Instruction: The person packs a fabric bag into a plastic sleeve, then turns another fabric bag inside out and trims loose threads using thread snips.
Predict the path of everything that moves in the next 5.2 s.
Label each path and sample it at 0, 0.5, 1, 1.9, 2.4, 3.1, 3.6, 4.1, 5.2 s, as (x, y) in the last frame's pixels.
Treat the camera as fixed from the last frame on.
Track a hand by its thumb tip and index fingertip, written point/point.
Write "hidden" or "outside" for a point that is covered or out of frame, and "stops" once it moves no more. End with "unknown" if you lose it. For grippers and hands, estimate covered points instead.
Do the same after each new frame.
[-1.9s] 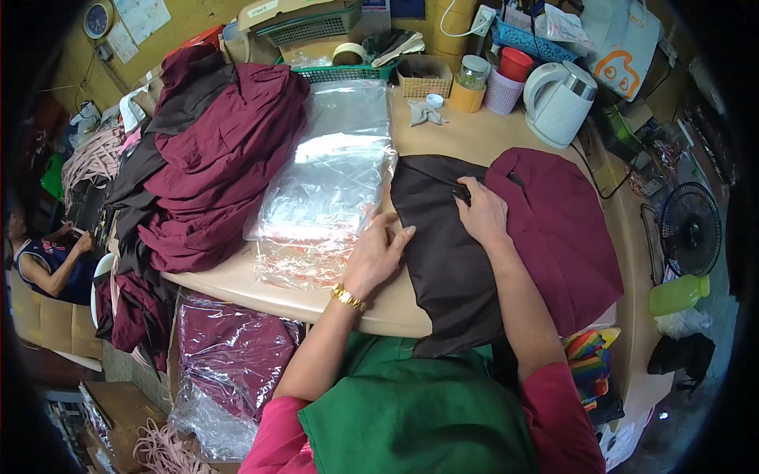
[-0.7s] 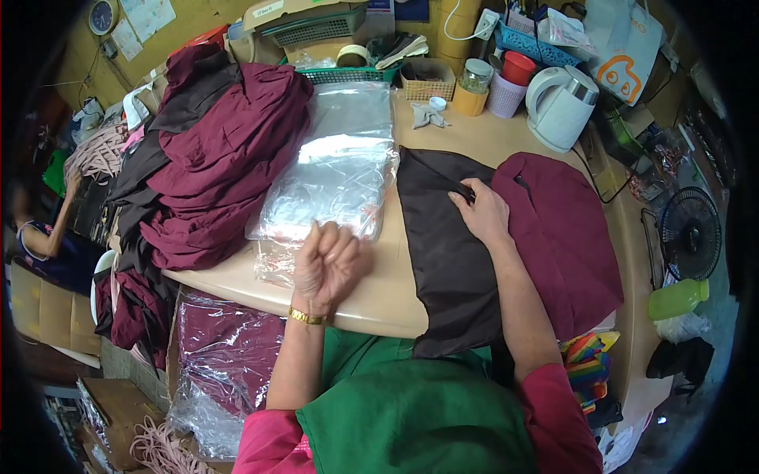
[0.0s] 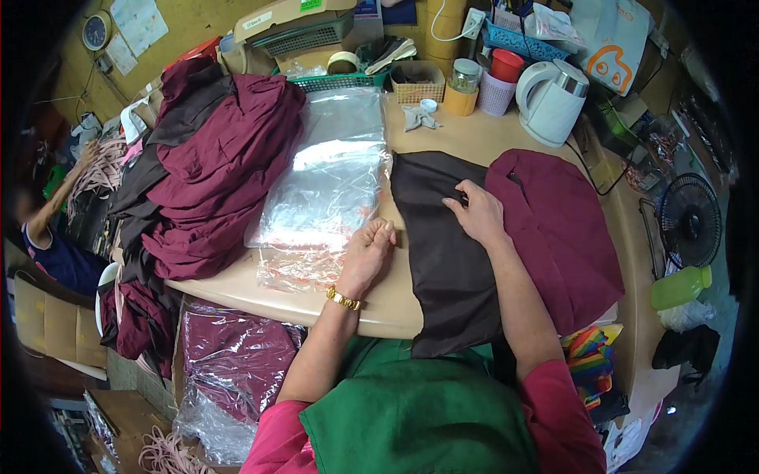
maroon fabric bag with black lining: (522, 237) (507, 240) (503, 237) (504, 233) (496, 232) (499, 234) (504, 226) (501, 227) (493, 228)
black thread snips: (461, 198) (407, 223) (411, 227) (438, 177) (412, 228) (445, 264) (453, 224) (451, 235) (415, 282)
left hand: (392, 224)/(393, 243) (379, 220)/(381, 232) (379, 224)/(384, 239) (410, 278)/(402, 293) (354, 256)/(364, 268) (349, 255)/(354, 270) (394, 279)/(393, 299) (370, 271)/(380, 277) (379, 284)/(389, 293)
right hand: (445, 203)/(458, 192) (412, 228)/(402, 210) (413, 231)/(416, 218) (431, 180)/(442, 171) (414, 236)/(410, 221) (435, 267)/(445, 254) (443, 222)/(452, 217) (434, 236)/(445, 227) (414, 288)/(426, 278)

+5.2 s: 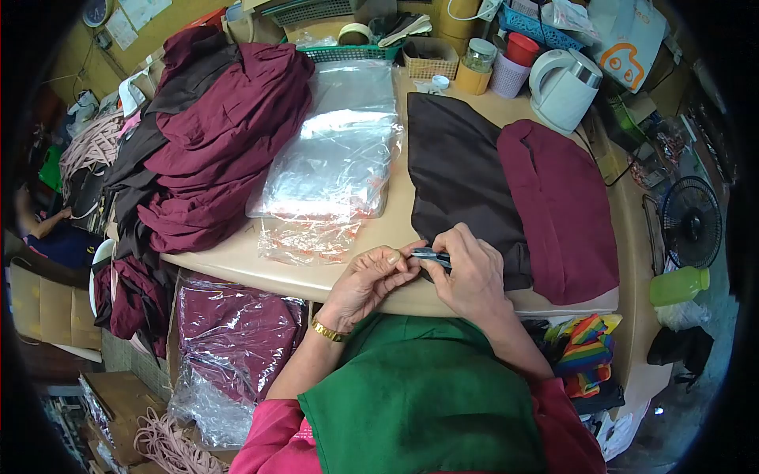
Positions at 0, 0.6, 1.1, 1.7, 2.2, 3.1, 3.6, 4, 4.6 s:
black thread snips: (431, 255) (456, 228) (444, 250) (436, 245) (452, 228) (460, 226) (431, 268) (421, 273) (472, 227)
left hand: (393, 256)/(403, 265) (396, 270)/(391, 268) (400, 265)/(404, 270) (405, 272)/(406, 279) (407, 271)/(394, 248) (389, 258)/(390, 263) (394, 267)/(395, 277) (397, 269)/(400, 281) (331, 240)/(336, 253)
right hand: (429, 261)/(443, 251) (445, 233)/(457, 217) (442, 253)/(450, 240) (431, 252)/(443, 240) (445, 230)/(457, 217) (451, 230)/(462, 217) (434, 275)/(442, 258) (425, 283)/(436, 274) (460, 230)/(475, 209)

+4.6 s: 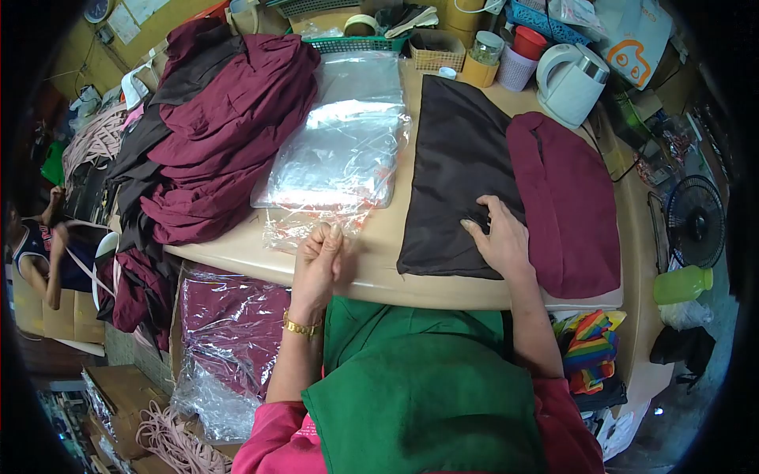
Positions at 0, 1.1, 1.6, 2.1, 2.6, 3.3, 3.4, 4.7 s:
black thread snips: (479, 219) (455, 243) (442, 245) (439, 254) (443, 252) (433, 263) (455, 249) hidden
left hand: (338, 230)/(343, 243) (394, 256)/(392, 262) (392, 254)/(398, 261) (400, 264)/(403, 273) (405, 268)/(405, 277) (401, 266)/(402, 276) (398, 263)/(401, 272) (405, 241)/(412, 244)
right hand: (468, 222)/(483, 201) (433, 243)/(442, 246) (436, 255)/(447, 232) (435, 261)/(441, 244) (438, 258)/(450, 250) (434, 271)/(447, 257) (427, 256)/(443, 237) unknown

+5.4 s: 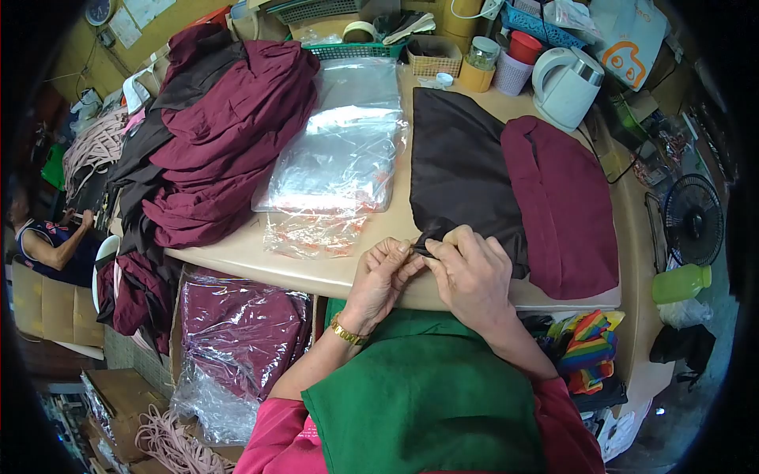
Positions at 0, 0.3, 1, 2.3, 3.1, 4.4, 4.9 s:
maroon fabric bag with black lining: (512, 199) (514, 200) (513, 198) (509, 198) (512, 197) (433, 95) (405, 215)
black thread snips: (425, 250) (425, 255) (461, 238) (463, 238) (466, 237) hidden (589, 186)
left hand: (403, 246)/(408, 249) (406, 250)/(410, 258) (360, 242)/(361, 237) (387, 257)/(386, 262) (352, 241)/(354, 259) (369, 177)/(327, 120) (446, 308)/(451, 280)
right hand: (434, 261)/(435, 246) (434, 264)/(435, 250) (452, 240)/(459, 229) (454, 240)/(461, 225) (459, 241)/(464, 226) (604, 14)/(607, 28) (563, 180)/(565, 178)

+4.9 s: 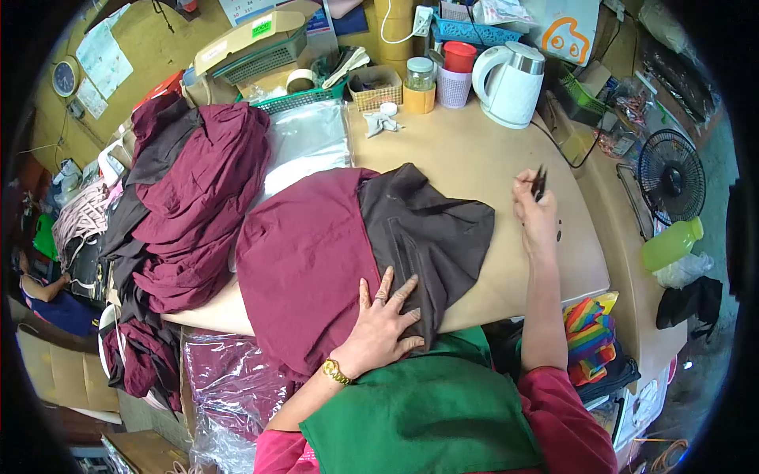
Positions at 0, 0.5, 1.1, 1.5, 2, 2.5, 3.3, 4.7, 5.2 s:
maroon fabric bag with black lining: (362, 255) (363, 252) (367, 263) (376, 260) (370, 260) (372, 258) (372, 260) (366, 253) (334, 266)
black thread snips: (538, 184) (500, 207) (446, 238) (435, 158) (425, 265) (425, 278) (437, 198) (402, 155) (402, 155)
left hand: (417, 333)/(418, 307) (404, 309)/(401, 276) (403, 311)/(388, 292) (412, 337)/(419, 317) (408, 314)/(406, 287) (408, 315)/(406, 284) (413, 339)/(427, 306) (377, 265)/(370, 264) (333, 273)/(352, 271)
right hand: (510, 185)/(512, 182) (479, 330)/(472, 330) (436, 249)/(435, 242) (423, 168)/(428, 151) (432, 277)/(433, 262) (435, 299)/(437, 283) (438, 218)/(433, 200) (471, 284)/(482, 267) (387, 297)/(362, 284)

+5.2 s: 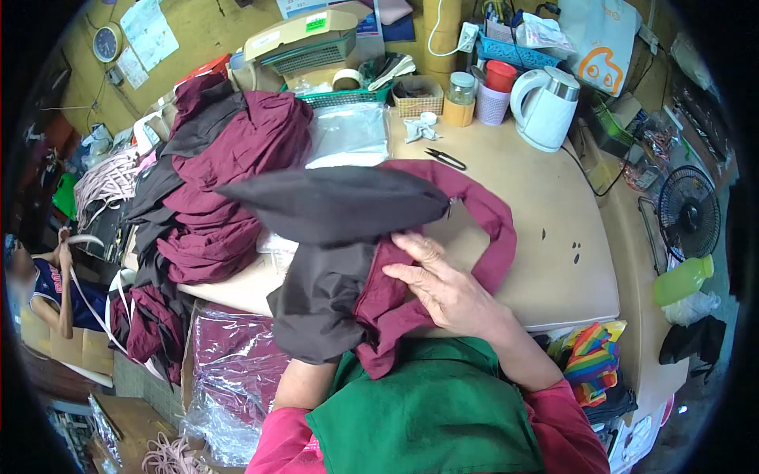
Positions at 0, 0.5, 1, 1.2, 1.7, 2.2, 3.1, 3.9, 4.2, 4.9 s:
maroon fabric bag with black lining: (368, 255) (397, 262) (447, 283) (442, 266) (441, 217) (440, 205) (424, 232) (412, 234) (417, 219) (432, 223)
left hand: (365, 262)/(383, 262) (326, 232)/(339, 228) (443, 234)/(439, 231) (429, 234)/(426, 229) (503, 347)/(501, 333) (389, 247)/(383, 231) (383, 271)/(379, 255) (443, 361)/(472, 311) (442, 318)/(443, 291) (412, 290)/(390, 264)
right hand: (414, 291)/(393, 274) (442, 304)/(437, 301) (452, 278)/(464, 242) (460, 337)/(456, 293) (450, 211)/(438, 193) (530, 169)/(515, 154) (487, 221)/(482, 205) (416, 236)/(412, 220) (443, 228)/(439, 211) (489, 228)/(485, 211)

